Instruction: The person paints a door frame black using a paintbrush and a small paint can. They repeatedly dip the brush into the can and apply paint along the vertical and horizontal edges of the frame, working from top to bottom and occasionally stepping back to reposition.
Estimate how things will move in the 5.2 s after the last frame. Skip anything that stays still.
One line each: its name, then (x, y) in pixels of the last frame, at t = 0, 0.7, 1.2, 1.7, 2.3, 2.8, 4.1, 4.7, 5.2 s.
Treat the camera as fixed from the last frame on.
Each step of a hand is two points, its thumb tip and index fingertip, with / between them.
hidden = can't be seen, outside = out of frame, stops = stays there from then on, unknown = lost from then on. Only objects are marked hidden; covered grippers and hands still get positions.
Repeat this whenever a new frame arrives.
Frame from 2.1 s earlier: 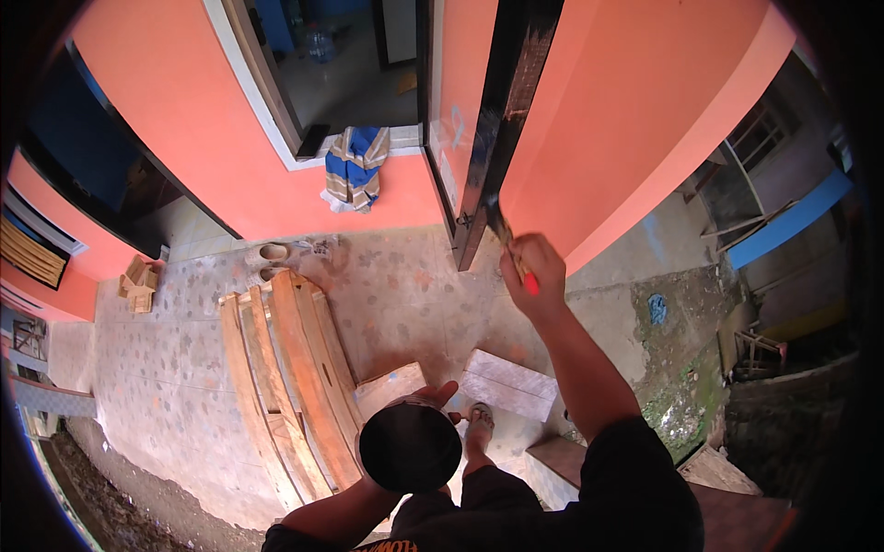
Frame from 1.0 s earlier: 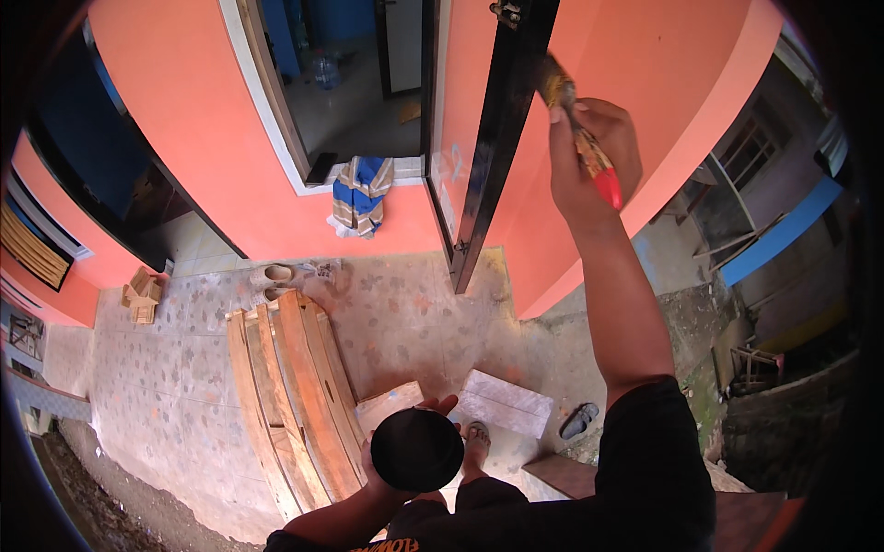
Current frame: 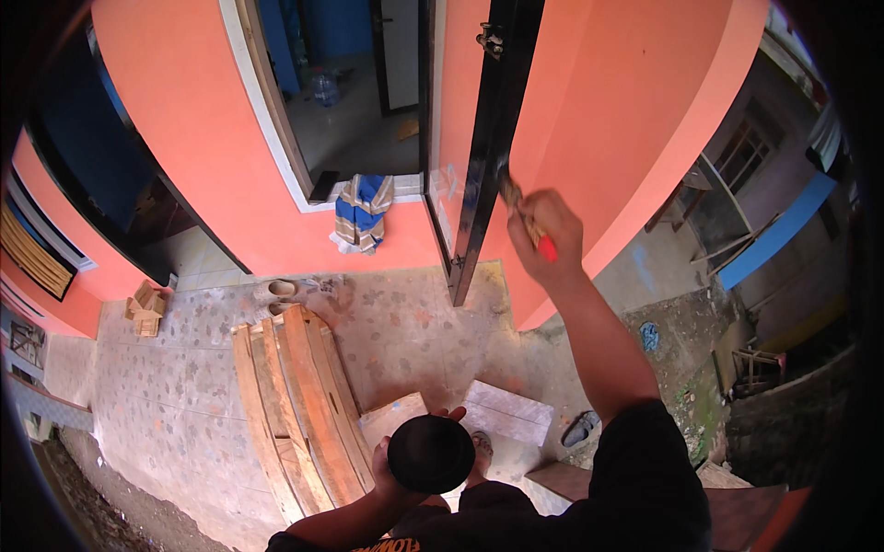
paintbrush with red-tipped handle: (522, 211) (523, 200) (546, 134) (560, 126) (528, 228) (508, 255) (509, 263) (525, 242) (496, 269)
small can of black paint: (430, 454) (434, 457) (434, 461) (430, 463) (423, 463) (419, 458) stops
left hand: (412, 437)/(442, 412) (420, 442)/(446, 417) (414, 444)/(446, 420) (411, 447)/(442, 422) (396, 448)/(439, 422) (369, 434)/(436, 415) stops
right hand: (518, 209)/(529, 209) (520, 197)/(530, 198) (531, 132)/(545, 135) (544, 123)/(556, 125) (525, 224)/(533, 226) (504, 253)/(514, 259) (504, 262)/(511, 262) (509, 243)/(519, 246) (489, 270)/(496, 269)

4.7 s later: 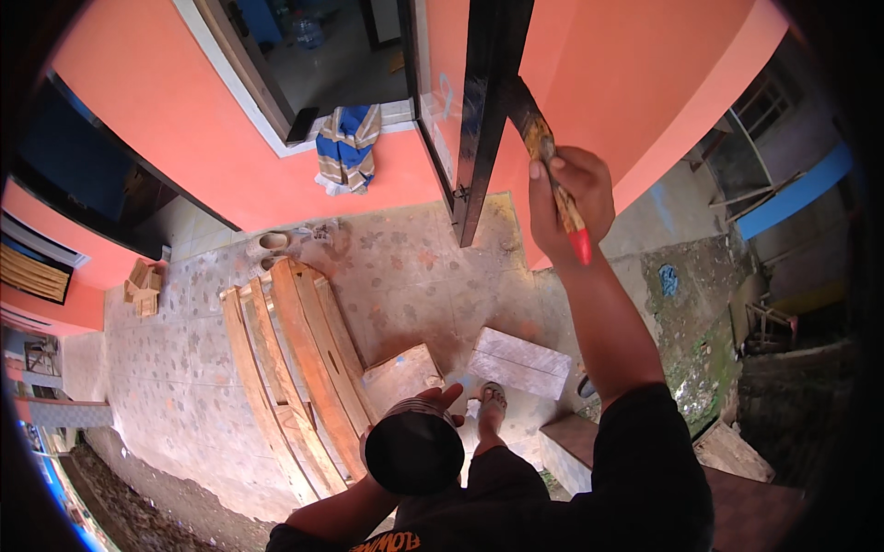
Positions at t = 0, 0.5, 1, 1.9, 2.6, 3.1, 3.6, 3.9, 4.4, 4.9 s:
paintbrush with red-tipped handle: (550, 166) (509, 203) (609, 23) outside hidden (601, 69) hidden hidden hidden hidden
small can of black paint: (413, 450) (412, 449) (409, 448) (406, 441) (386, 440) (380, 436) (395, 438) (382, 433) (382, 431) (380, 438)
left hand: (359, 420)/(437, 389) (354, 417)/(434, 388) (349, 419)/(429, 388) (367, 419)/(426, 391) (390, 452)/(401, 397) (372, 442)/(394, 392) (403, 456)/(404, 389) (364, 441)/(392, 386) (408, 457)/(399, 386) (341, 436)/(386, 393)
right hand: (527, 168)/(542, 171) (501, 204)/(510, 202) (589, 25)/(613, 31) outside unknown

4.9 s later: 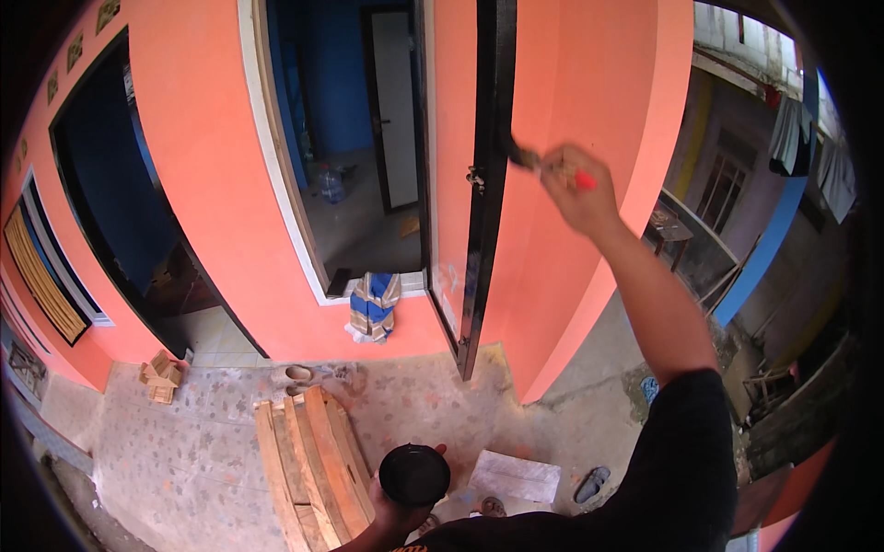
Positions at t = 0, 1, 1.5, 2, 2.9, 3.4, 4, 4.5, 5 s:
paintbrush with red-tipped handle: (547, 166) (533, 317) (581, 438) (554, 454) (504, 440) (509, 431) (517, 425) stops
small can of black paint: (414, 476) (403, 479) (393, 480) (408, 496) (443, 464) (450, 458) (452, 463) stops
left hand: (390, 473)/(419, 449) (378, 475)/(411, 449) (371, 469)/(413, 449) (377, 487)/(418, 465) (420, 464)/(448, 451) (426, 464)/(442, 453) (430, 467)/(446, 460) stops
right hand: (541, 162)/(547, 161) (533, 321)/(536, 317) (578, 435)/(583, 434) (553, 451)/(557, 448) (505, 439)/(507, 439) (519, 426)/(514, 428) (527, 420)/(523, 414) (523, 416)/(516, 408) (533, 421)/(522, 410)

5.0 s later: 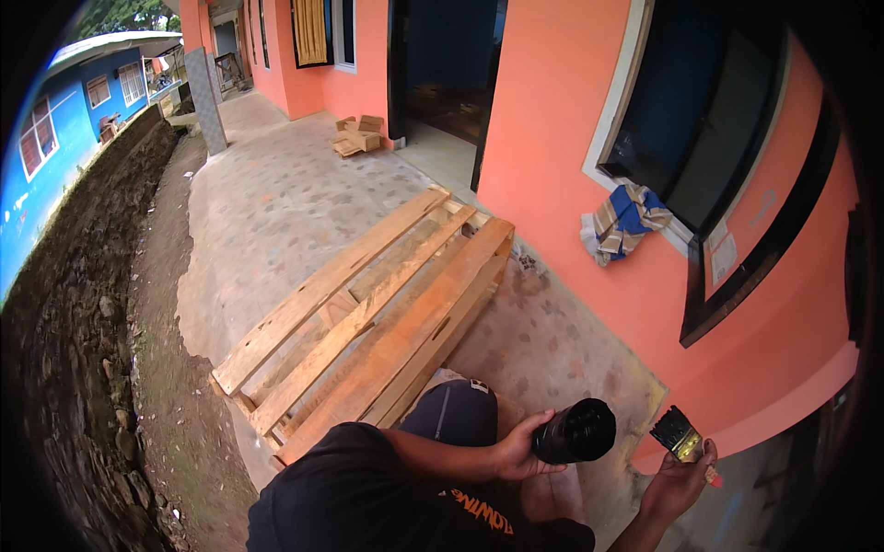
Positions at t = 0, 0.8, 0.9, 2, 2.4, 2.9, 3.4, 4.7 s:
paintbrush with red-tipped handle: (687, 446) (712, 450) (710, 449) (638, 438) (682, 420) (653, 436) (672, 426) (658, 426)
small can of black paint: (576, 432) (580, 438) (581, 438) (585, 447) (593, 442) (594, 441) (595, 445) (586, 423)
left hand: (548, 410)/(572, 422) (551, 407)/(587, 423) (551, 405)/(588, 422) (557, 411)/(592, 426) (562, 405)/(594, 422) (561, 406)/(598, 420) (561, 408)/(597, 422) (557, 394)/(592, 414)
right hand: (712, 457)/(708, 435) (723, 455)/(736, 432) (717, 452)/(732, 430) (616, 443)/(630, 438) (699, 403)/(693, 407) (628, 439)/(644, 436) (657, 421)/(660, 423) (685, 424)/(676, 422)

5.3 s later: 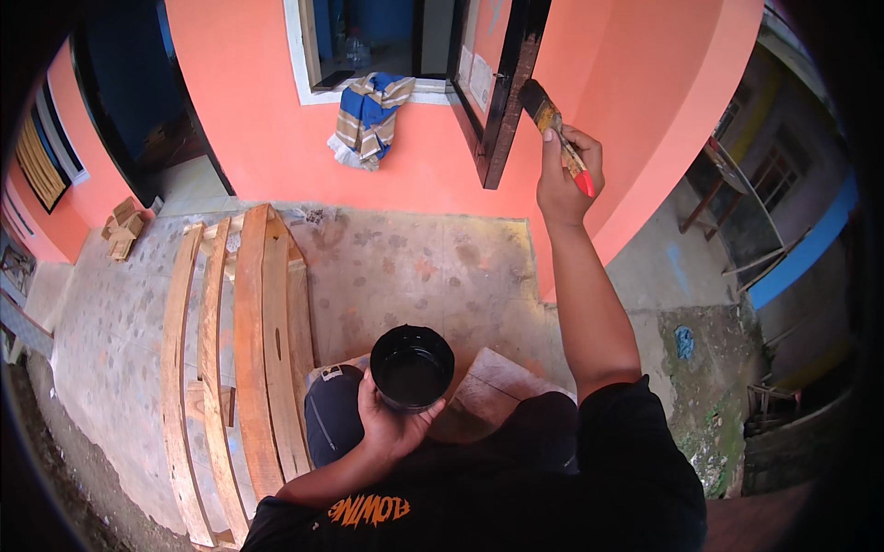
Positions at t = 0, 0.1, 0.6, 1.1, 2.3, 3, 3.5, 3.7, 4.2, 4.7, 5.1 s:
paintbrush with red-tipped handle: (555, 132) (545, 139) (545, 151) (514, 211) (526, 170) (517, 202) (514, 213) (507, 233) (505, 225) (523, 190) (532, 142)
small can of black paint: (412, 368) (412, 368) (410, 367) (402, 372) (405, 378) stops
left hand: (365, 367)/(408, 350) (365, 367)/(408, 351) (362, 366)/(412, 349) (356, 370)/(407, 352) (357, 375)/(412, 358) stops
right hand: (548, 134)/(561, 134) (537, 138)/(550, 139) (536, 152)/(549, 153) (507, 214)/(516, 215) (516, 169)/(526, 170) (510, 201)/(519, 202) (507, 218)/(515, 217) (502, 235)/(510, 233) (499, 223)/(507, 224) (513, 186)/(521, 187) (520, 138)/(532, 144)

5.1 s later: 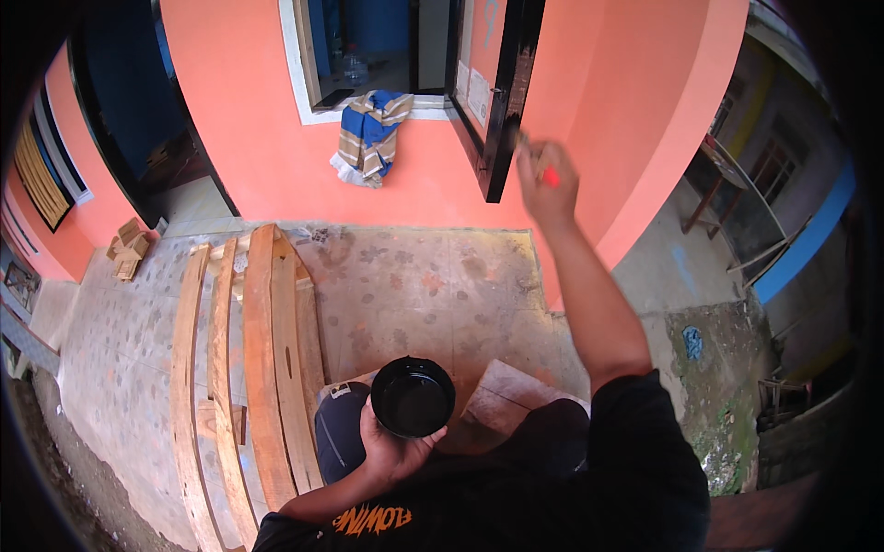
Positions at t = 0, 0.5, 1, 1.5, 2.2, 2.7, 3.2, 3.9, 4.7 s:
paintbrush with red-tipped handle: (532, 155) (526, 195) (575, 39) (545, 98) (533, 133) (545, 105) (584, 20) (556, 127) (532, 192)
right hand: (520, 151)/(532, 156) (515, 191)/(526, 196) (563, 27)/(575, 36) (532, 96)/(543, 102) (523, 132)/(534, 134) (530, 98)/(542, 101) (564, 7)/(575, 10) (543, 121)/(554, 129) (525, 190)/(534, 196)

